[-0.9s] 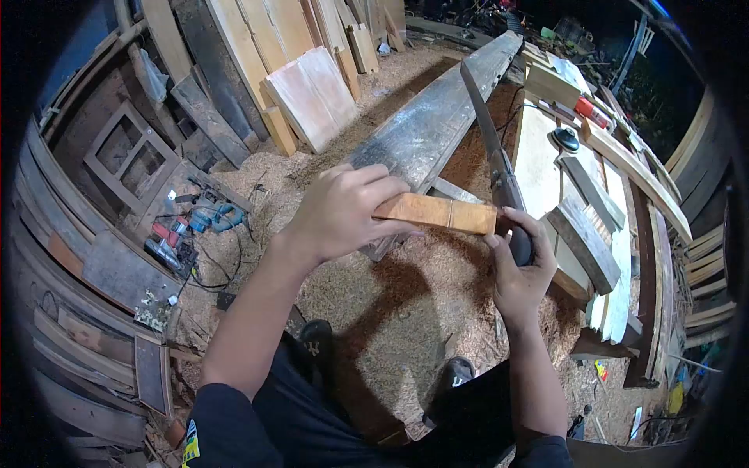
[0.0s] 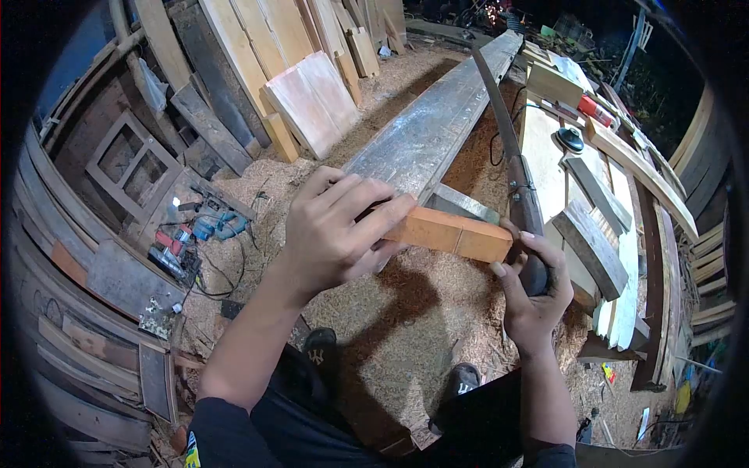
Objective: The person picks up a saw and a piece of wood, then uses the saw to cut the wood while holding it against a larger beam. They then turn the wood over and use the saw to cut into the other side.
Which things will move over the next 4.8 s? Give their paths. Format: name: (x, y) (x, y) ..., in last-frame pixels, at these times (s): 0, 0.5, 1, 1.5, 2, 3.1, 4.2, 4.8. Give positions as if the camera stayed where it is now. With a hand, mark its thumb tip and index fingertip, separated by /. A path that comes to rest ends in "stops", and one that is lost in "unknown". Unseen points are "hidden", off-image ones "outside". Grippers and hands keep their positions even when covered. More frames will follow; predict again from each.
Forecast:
small orange wood block: (428, 228) (429, 232) (431, 233) (432, 234) (432, 235) (397, 199) stops
hand saw with dark handle: (517, 171) (518, 175) (519, 174) (520, 175) (519, 175) (514, 184) (453, 272) (438, 285)
left hand: (395, 241)/(411, 197) (400, 250)/(412, 201) (405, 249)/(412, 201) (400, 252)/(414, 202) (409, 251)/(412, 204) (389, 222)/(384, 185) (378, 215)/(375, 194) (392, 206)/(387, 197)
right hand: (493, 262)/(521, 233) (496, 266)/(523, 238) (497, 266)/(525, 238) (498, 269)/(525, 240) (498, 268)/(527, 240) (518, 250)/(530, 216) (496, 346)/(500, 301) (467, 362)/(478, 315)

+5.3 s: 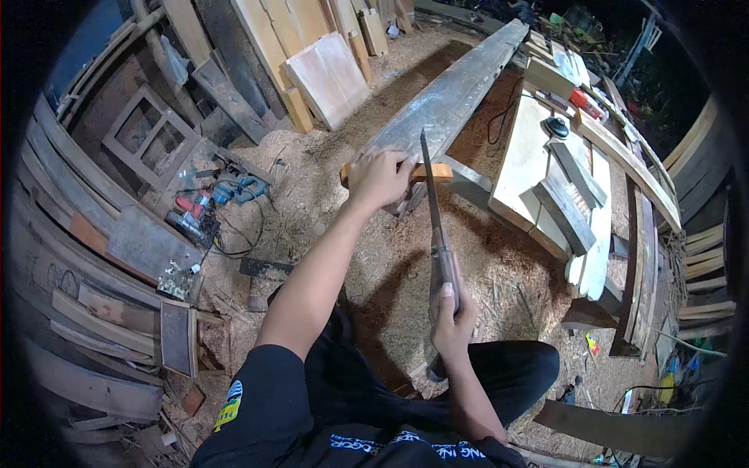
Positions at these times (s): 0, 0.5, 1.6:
hand saw with dark handle: (438, 234) (438, 234) (443, 251)
left hand: (413, 155)/(407, 157) (414, 162)/(406, 155) (410, 171)/(405, 164)
right hand: (444, 284)/(453, 258) (444, 284)/(452, 256) (448, 302)/(454, 275)

